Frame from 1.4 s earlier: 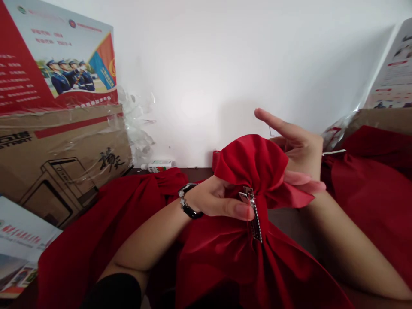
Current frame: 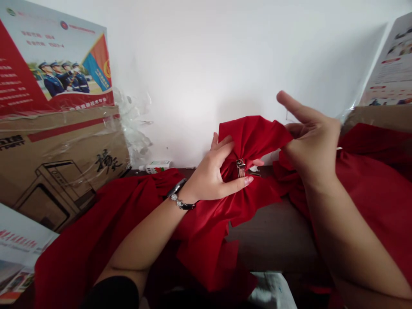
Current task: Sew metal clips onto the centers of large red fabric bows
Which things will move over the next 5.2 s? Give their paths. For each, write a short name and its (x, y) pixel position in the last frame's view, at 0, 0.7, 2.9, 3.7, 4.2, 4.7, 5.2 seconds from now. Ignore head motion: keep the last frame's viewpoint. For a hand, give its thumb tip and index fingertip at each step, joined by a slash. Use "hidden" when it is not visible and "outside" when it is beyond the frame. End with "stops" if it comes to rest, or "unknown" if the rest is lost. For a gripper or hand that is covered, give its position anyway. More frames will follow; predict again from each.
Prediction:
red fabric bow with metal clip: (239, 172) (237, 176) (228, 174) (226, 166) (229, 166) (227, 164) (226, 162)
sewing needle: (286, 115) (263, 130) (261, 175) (242, 168) hidden hidden hidden
left hand: (253, 181)/(255, 159) (248, 188)/(248, 176) (244, 188)/(243, 184) (231, 171)/(232, 174) (235, 171)/(230, 179) (235, 169)/(234, 170) (234, 165)/(229, 169)
right hand: (276, 136)/(281, 95) (259, 144)/(252, 114) (267, 185)/(271, 187) (250, 182)/(248, 183) (248, 181)/(246, 183) (241, 183)/(242, 175) (244, 183)/(243, 180)

